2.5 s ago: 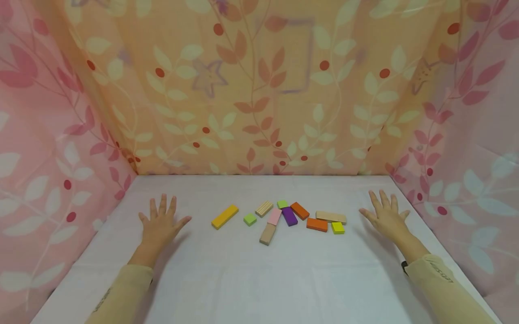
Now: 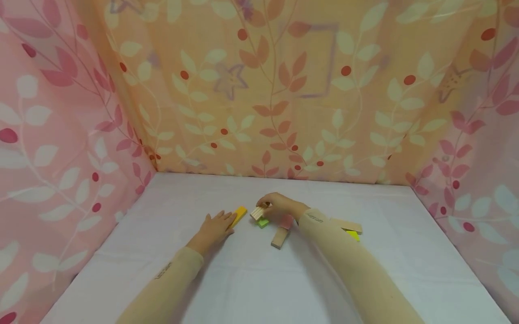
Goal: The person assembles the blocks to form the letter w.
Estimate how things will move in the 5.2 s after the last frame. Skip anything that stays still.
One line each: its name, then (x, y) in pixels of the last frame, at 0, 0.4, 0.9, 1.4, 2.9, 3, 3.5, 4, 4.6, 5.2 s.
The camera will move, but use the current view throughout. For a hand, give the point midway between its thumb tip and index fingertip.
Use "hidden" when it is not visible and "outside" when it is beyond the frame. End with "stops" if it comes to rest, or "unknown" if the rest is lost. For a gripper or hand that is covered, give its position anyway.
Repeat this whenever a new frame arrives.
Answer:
long yellow block: (238, 217) (236, 217) (236, 217) (236, 218) (254, 245) (254, 244) (254, 242) stops
striped wooden block: (259, 212) (249, 224) (248, 222) (250, 219) stops
green square block: (263, 222) (263, 222) (263, 222) (263, 222) (263, 222) (263, 222) (263, 222) (263, 222) (264, 221) (279, 228)
left hand: (233, 225) (233, 225) (233, 225) (232, 226) (255, 254) (255, 254) (257, 251) (254, 242) (254, 229) (254, 228)
right hand: (259, 212) (248, 218) (251, 217) (250, 214) (251, 214) (250, 214) (249, 214) (251, 212) (261, 224) (277, 232)

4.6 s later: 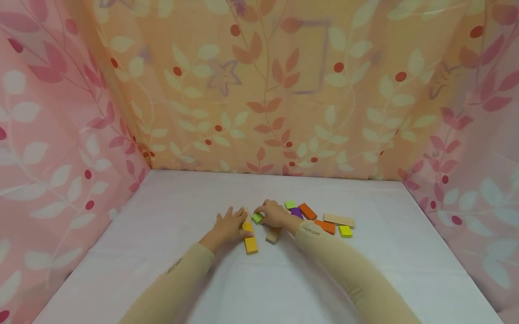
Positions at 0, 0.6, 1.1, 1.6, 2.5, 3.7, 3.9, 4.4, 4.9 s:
green square block: (258, 217) (273, 224) (273, 239) (271, 237) (267, 253) stops
plain short wooden block: (274, 234) (274, 234) (274, 234) (274, 234) (274, 234) (274, 234) (274, 234) (274, 234) (264, 224)
right hand: (256, 220) (271, 228) (270, 245) (269, 242) (264, 256) (264, 257) (264, 257) (268, 227) (263, 226)

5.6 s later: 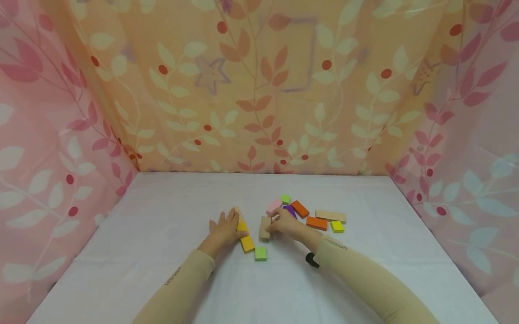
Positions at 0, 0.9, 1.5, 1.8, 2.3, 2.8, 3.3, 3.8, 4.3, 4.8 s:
plain short wooden block: (265, 228) (271, 237) stops
pink block: (274, 208) (274, 208) (274, 208) (274, 208) (274, 208) (274, 208) (276, 207) (277, 212) (276, 218) (274, 220)
right hand: (266, 226) (269, 237) (269, 239) (269, 239) (270, 234) (279, 212) (276, 208) (278, 209) (274, 216) (273, 219)

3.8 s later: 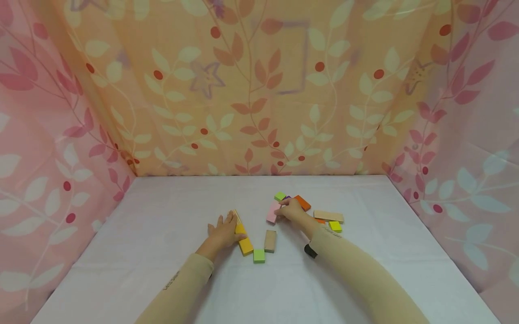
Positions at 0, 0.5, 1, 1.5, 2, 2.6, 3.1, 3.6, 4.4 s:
green square block: (280, 196) (280, 196) (280, 196) (280, 196) (280, 196) (280, 196) (280, 196) (279, 195) (281, 210)
left hand: (238, 226) (239, 226) (238, 227) (239, 227) (245, 226) (274, 230) (275, 236) unknown
right hand: (276, 210) (272, 217) (270, 221) (271, 220) (273, 219) (292, 197) (280, 197) (279, 197) (283, 210)

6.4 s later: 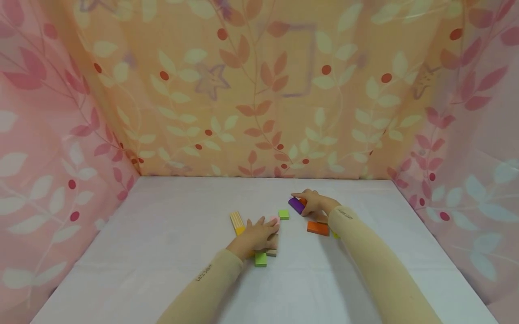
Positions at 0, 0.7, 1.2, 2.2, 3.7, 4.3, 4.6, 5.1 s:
purple block: (297, 205) (299, 210) (298, 228) stops
orange block: (304, 201) (304, 201) (304, 201) (304, 201) (308, 204) (313, 217) (310, 228) (306, 248)
right hand: (296, 206) (297, 210) (296, 230) (294, 227) (307, 205) (311, 217) (309, 231) (303, 252)

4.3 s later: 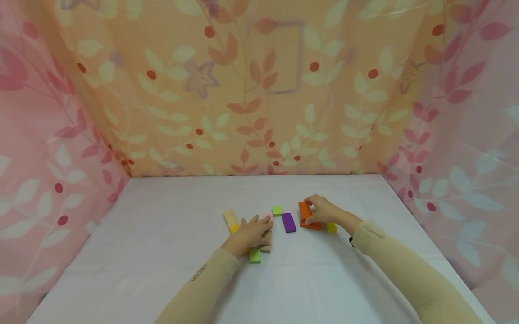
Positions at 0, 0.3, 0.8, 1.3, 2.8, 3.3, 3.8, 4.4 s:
orange block: (305, 212) (303, 224) (299, 244) (295, 242) stops
yellow square block: (331, 228) (331, 228) (331, 228) (331, 228) (331, 225) (332, 232) (317, 249) (309, 255)
right hand: (304, 213) (302, 227) (296, 248) (292, 248) (328, 228) (331, 235) (316, 253) (307, 260)

